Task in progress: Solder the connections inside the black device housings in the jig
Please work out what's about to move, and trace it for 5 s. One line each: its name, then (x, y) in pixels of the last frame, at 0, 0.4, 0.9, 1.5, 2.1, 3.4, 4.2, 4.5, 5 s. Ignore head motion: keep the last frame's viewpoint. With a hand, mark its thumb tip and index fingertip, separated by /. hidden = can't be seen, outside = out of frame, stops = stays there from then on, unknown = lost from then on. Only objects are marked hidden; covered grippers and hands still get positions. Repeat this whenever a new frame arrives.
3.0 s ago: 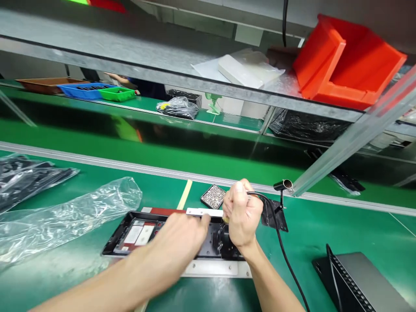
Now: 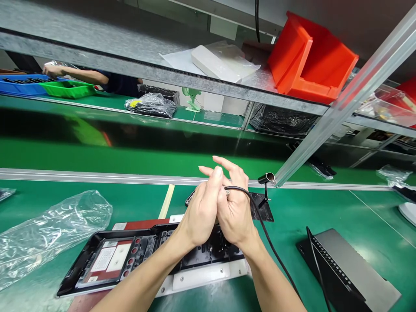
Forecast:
right hand: (216, 184)/(201, 170) (213, 183)/(198, 185) (211, 183)/(203, 190) (213, 182)/(204, 194) stops

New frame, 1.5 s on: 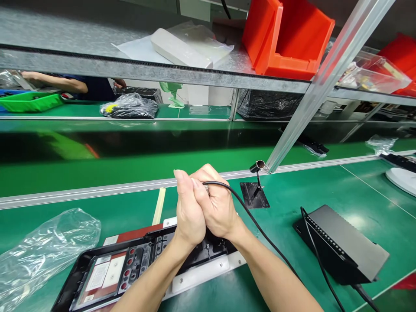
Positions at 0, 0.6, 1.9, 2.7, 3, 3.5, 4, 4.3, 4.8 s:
left hand: (181, 169)/(219, 186) (182, 170)/(202, 195) (184, 171)/(209, 197) (184, 172)/(210, 199) (184, 171)/(206, 201) (183, 173)/(201, 201) stops

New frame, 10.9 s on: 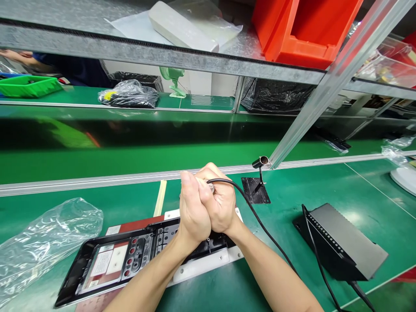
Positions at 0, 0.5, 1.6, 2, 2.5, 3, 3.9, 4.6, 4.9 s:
yellow-handled soldering iron with black cord: (210, 201) (209, 201) (192, 210) (194, 210) (191, 211) stops
left hand: (185, 174)/(199, 197) (191, 174)/(212, 202) (162, 238)/(161, 219) (161, 238)/(161, 218) (163, 237)/(161, 218) (164, 238)/(161, 218) (158, 238)/(149, 248) (162, 237)/(152, 249) (165, 239)/(153, 248)
right hand: (195, 182)/(188, 193) (201, 180)/(182, 177) (201, 175)/(203, 200) (200, 177)/(203, 200) (199, 176)/(201, 201) (199, 177)/(200, 203) (198, 177)/(200, 202) stops

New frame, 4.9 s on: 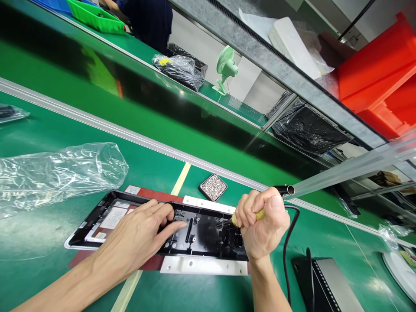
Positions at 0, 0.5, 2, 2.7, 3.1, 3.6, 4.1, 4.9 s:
yellow-handled soldering iron with black cord: (248, 217) (249, 216) (250, 217) (251, 218) (258, 220) (251, 230) (225, 238) (213, 235)
right hand: (272, 191)/(259, 214) (271, 191)/(261, 214) (270, 191)/(261, 213) (271, 191)/(263, 213) (282, 200)/(274, 222) (297, 201)/(274, 228) (266, 203)/(245, 233) (241, 201)/(225, 231)

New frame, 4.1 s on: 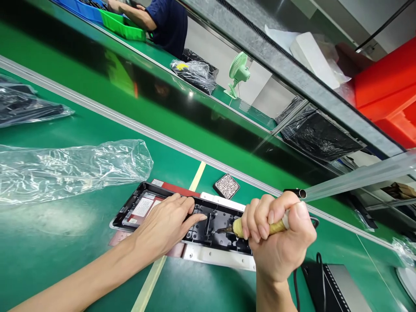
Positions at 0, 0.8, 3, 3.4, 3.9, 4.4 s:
yellow-handled soldering iron with black cord: (256, 226) (246, 223) (274, 233) (265, 230) (272, 231) (267, 238)
left hand: (202, 214)/(187, 217) (202, 214)/(188, 216) (290, 197)/(275, 235) (277, 192)/(267, 221) (283, 199)/(279, 222) (272, 198)/(276, 222)
right hand: (293, 198)/(275, 223) (270, 196)/(257, 220) (261, 200)/(237, 183) (263, 201)/(235, 195) (257, 205)/(235, 196) (265, 207)/(233, 199)

